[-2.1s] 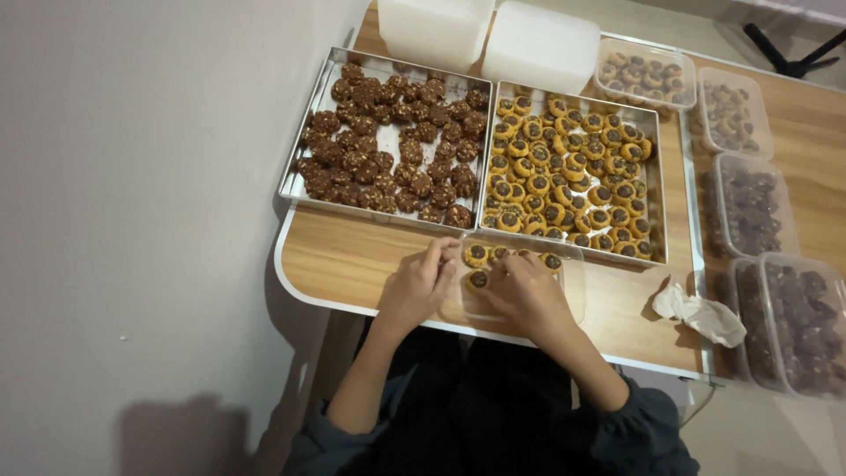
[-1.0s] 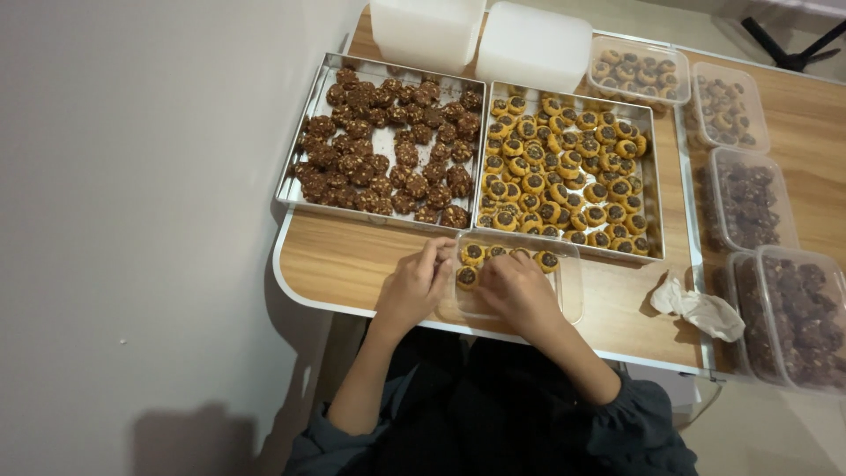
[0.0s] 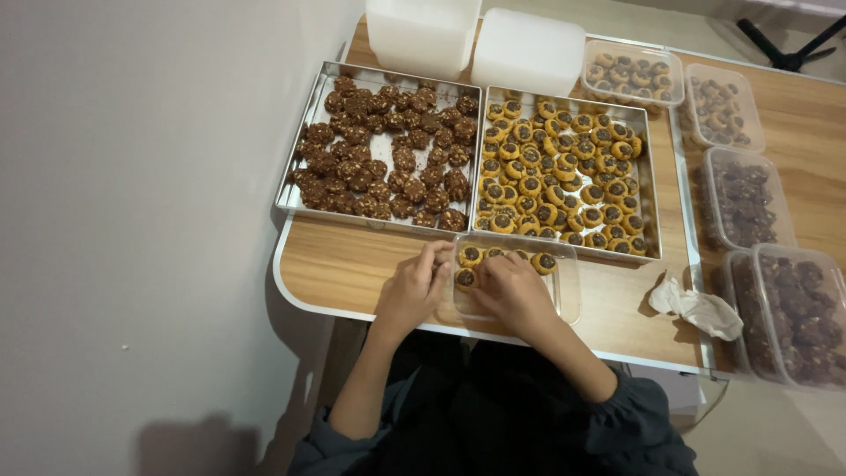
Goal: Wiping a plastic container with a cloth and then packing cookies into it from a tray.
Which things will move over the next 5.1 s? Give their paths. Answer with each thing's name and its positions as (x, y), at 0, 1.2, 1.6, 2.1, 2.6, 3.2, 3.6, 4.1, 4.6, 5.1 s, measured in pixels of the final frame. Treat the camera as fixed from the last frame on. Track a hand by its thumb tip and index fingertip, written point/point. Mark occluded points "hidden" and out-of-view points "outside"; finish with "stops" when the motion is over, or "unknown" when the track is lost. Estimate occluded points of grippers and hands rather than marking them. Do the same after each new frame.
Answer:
yellow cookie with chocolate center: (494, 135) (495, 134) (494, 134) (518, 159) (502, 282) (495, 281) (494, 278) hidden hidden hidden
right hand: (476, 295)/(484, 282) (494, 146)/(510, 137) (491, 143)/(505, 136) (511, 169)/(543, 183) (503, 297)/(522, 290) (500, 297)/(519, 292) (499, 295)/(518, 290) (476, 295)/(494, 287) stops

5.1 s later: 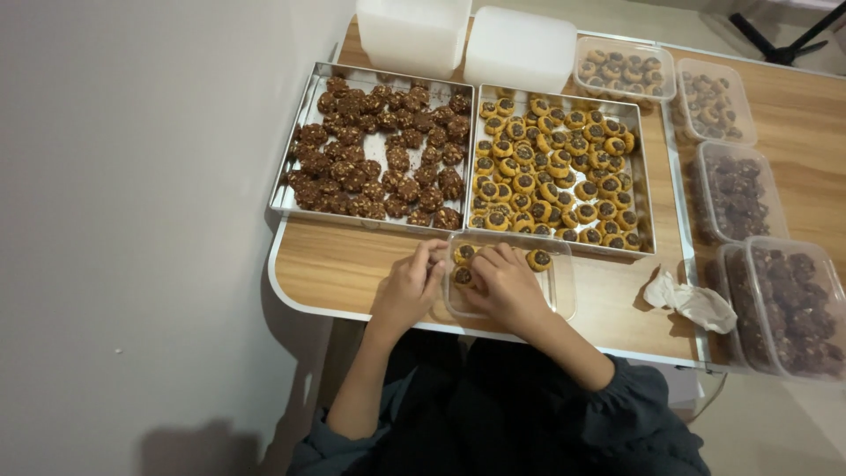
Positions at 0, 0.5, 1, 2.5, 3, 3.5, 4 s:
yellow cookie with chocolate center: (494, 126) (494, 126) (494, 126) (494, 126) (493, 122) (498, 112) (534, 235)
right hand: (468, 292)/(485, 286) (498, 292)/(515, 284) (528, 260)/(546, 267) (486, 129)/(504, 110) (484, 130)/(503, 112) (487, 128)/(504, 109) (529, 264)/(554, 237)

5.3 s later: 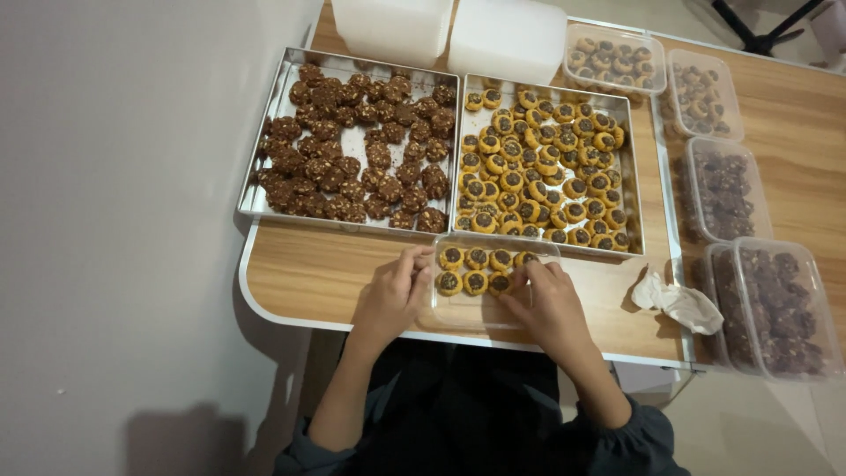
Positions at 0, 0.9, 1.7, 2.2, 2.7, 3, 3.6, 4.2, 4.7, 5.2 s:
yellow cookie with chocolate center: (492, 98) (492, 98) (491, 96) (556, 199) (534, 289) stops
right hand: (502, 301)/(519, 289) (496, 115)/(512, 102) (488, 103)/(502, 99) (548, 221)/(578, 223) (531, 307)/(548, 303) (532, 304)/(546, 301) (630, 311)/(637, 312) (610, 308)/(621, 305) stops

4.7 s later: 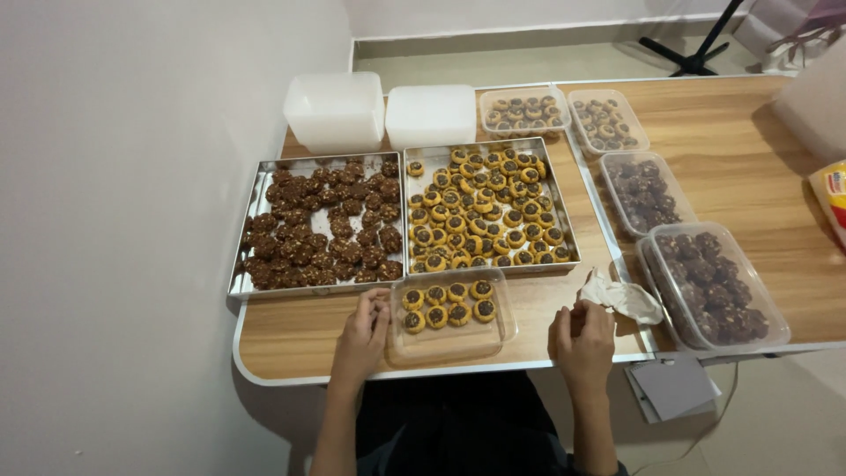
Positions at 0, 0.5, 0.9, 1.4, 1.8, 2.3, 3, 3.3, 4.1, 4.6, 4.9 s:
right hand: (566, 312)/(574, 308) (568, 312)/(575, 308) (568, 313)/(574, 307) (569, 312)/(574, 307) (572, 311)/(578, 305) (571, 309)/(577, 307) (573, 311)/(581, 308) (575, 300)/(583, 301) (454, 154)/(470, 148) (457, 152)/(470, 148) (462, 162)/(479, 153)

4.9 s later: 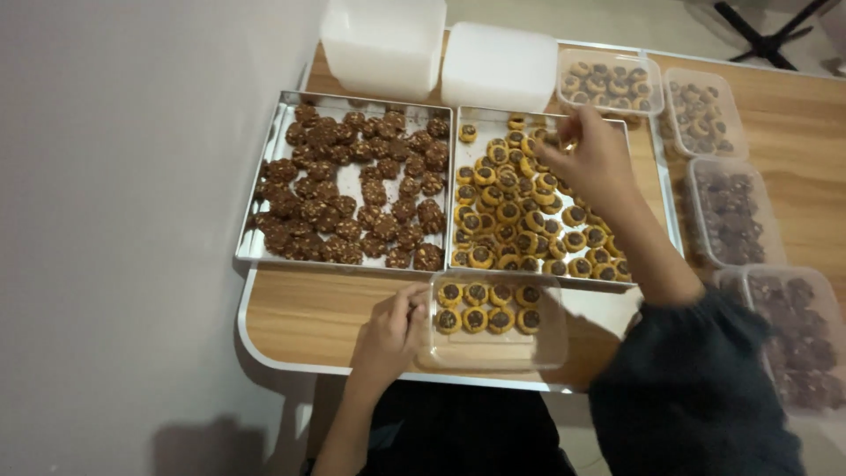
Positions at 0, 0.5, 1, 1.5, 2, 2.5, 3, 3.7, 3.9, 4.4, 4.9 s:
yellow cookie with chocolate center: (551, 143) (542, 340) (537, 341) stops
yellow cookie with chocolate center: hidden (538, 136) (538, 136) (538, 136) (538, 136) (538, 136) (538, 136) (538, 136) (538, 136) (538, 133) (535, 198)
right hand: (535, 148)/(558, 140) (536, 354)/(547, 325) (528, 353)/(552, 335) (539, 349)/(553, 338) (525, 354)/(547, 331) (546, 335)/(564, 328) (532, 352)/(545, 333) (531, 148)/(544, 126) (523, 141)/(550, 115) (518, 142)/(543, 132) (528, 220)/(543, 190)

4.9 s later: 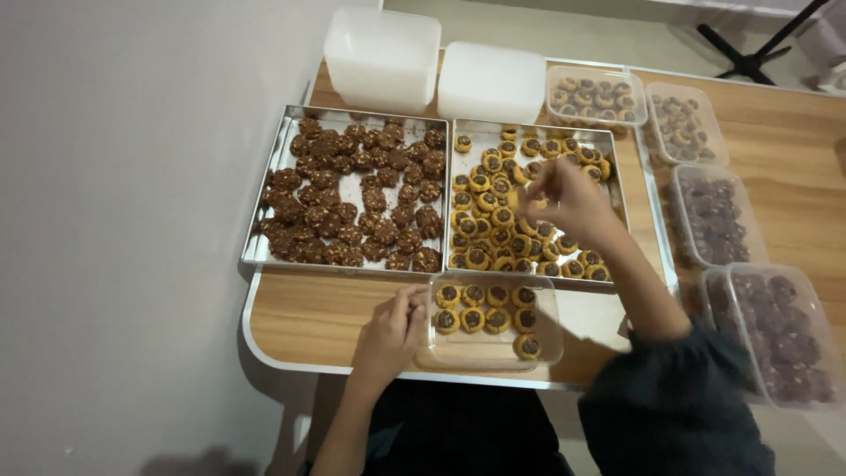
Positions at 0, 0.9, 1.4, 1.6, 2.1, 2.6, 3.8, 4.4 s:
yellow cookie with chocolate center: (525, 200) (509, 336) (505, 340) (504, 341) (502, 345) stops
right hand: (521, 224)/(535, 196) (513, 357)/(515, 324) (513, 363)/(509, 327) (511, 364)/(510, 325) (512, 363)/(512, 331) (521, 334)/(504, 321) (531, 338)/(506, 319) (531, 312)/(500, 282)

